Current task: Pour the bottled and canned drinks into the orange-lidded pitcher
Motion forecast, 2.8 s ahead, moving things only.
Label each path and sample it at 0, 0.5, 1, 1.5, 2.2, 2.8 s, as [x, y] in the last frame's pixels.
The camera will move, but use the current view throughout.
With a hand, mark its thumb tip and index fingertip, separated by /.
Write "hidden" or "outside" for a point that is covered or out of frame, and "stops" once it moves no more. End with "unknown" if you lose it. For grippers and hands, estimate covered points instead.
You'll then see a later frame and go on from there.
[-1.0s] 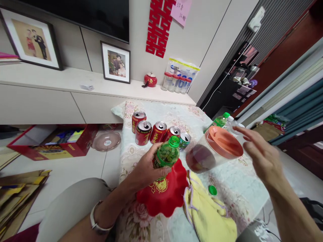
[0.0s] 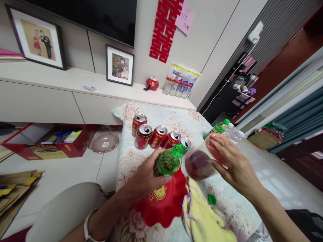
right hand: [211, 158]/[210, 138] [233, 133]/[226, 121] [207, 127]/[205, 121] [222, 146]/[215, 140] [224, 147]/[213, 143] [225, 146]/[222, 146]

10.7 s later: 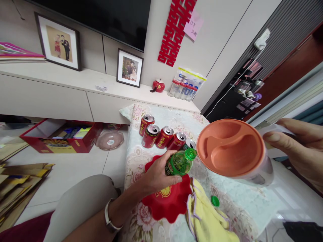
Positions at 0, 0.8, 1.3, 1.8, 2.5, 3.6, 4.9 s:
green bottle cap: [215, 201] [215, 201] [215, 201] [215, 201] [215, 201] [215, 201] [208, 162]
left hand: [182, 179]/[181, 155] [182, 180]/[181, 155] [182, 180]/[181, 155] [183, 180]/[181, 155] [182, 179]/[180, 155] [181, 181]/[178, 162] [180, 182]/[179, 161]
right hand: [259, 134]/[270, 142] [258, 133]/[268, 141] [258, 134]/[268, 142] [258, 137]/[264, 143] [259, 145]/[261, 159] [241, 171]/[236, 170] [206, 166]/[204, 158]

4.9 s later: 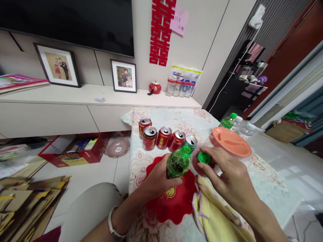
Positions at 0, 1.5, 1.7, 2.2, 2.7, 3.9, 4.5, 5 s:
green plastic tea bottle: [178, 164] [178, 165] [179, 164] [179, 164] [179, 165] [177, 164] [162, 163] [170, 160]
green bottle cap: [204, 158] [187, 149] [187, 152] [186, 152] [187, 152] [182, 146] [157, 134] [170, 138]
yellow cloth with purple trim: [217, 216] [217, 216] [217, 216] [217, 216] [217, 216] [213, 225] [240, 224] [206, 195]
left hand: [182, 181]/[180, 160] [182, 182]/[180, 161] [182, 182]/[180, 162] [182, 182]/[180, 161] [182, 183]/[180, 162] [186, 181]/[180, 161] [175, 176]/[164, 155] [198, 187]/[177, 158]
right hand: [203, 162]/[200, 154] [180, 156]/[189, 154] [188, 156]/[181, 151] [189, 156]/[179, 151] [189, 155]/[182, 153] [208, 231]/[203, 199] [243, 215]/[232, 194] [200, 188]/[198, 160]

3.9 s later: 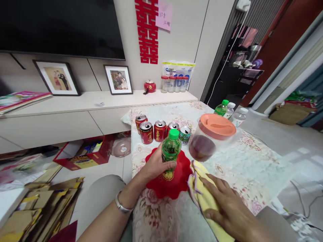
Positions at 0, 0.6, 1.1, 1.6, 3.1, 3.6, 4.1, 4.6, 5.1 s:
green plastic tea bottle: [171, 151] [154, 148] [158, 143] [164, 150] [152, 166] [148, 166] [144, 169] [140, 169] [145, 169]
green bottle cap: [174, 134] [147, 124] [156, 125] [155, 114] [136, 135] [132, 136] [127, 136] [125, 135] [131, 136]
yellow cloth with purple trim: [207, 198] [228, 194] [189, 166] hidden [240, 216] [248, 232] [216, 222] [201, 214] [235, 241]
left hand: [178, 163]/[173, 148] [165, 158]/[157, 143] [180, 161]/[167, 143] [178, 163]/[162, 138] [165, 178]/[156, 159] [160, 179]/[150, 161] [156, 181]/[145, 160] [148, 175]/[140, 161] [152, 177]/[146, 159]
right hand: [203, 204]/[198, 179] [228, 184]/[222, 170] [182, 161]/[183, 141] unknown

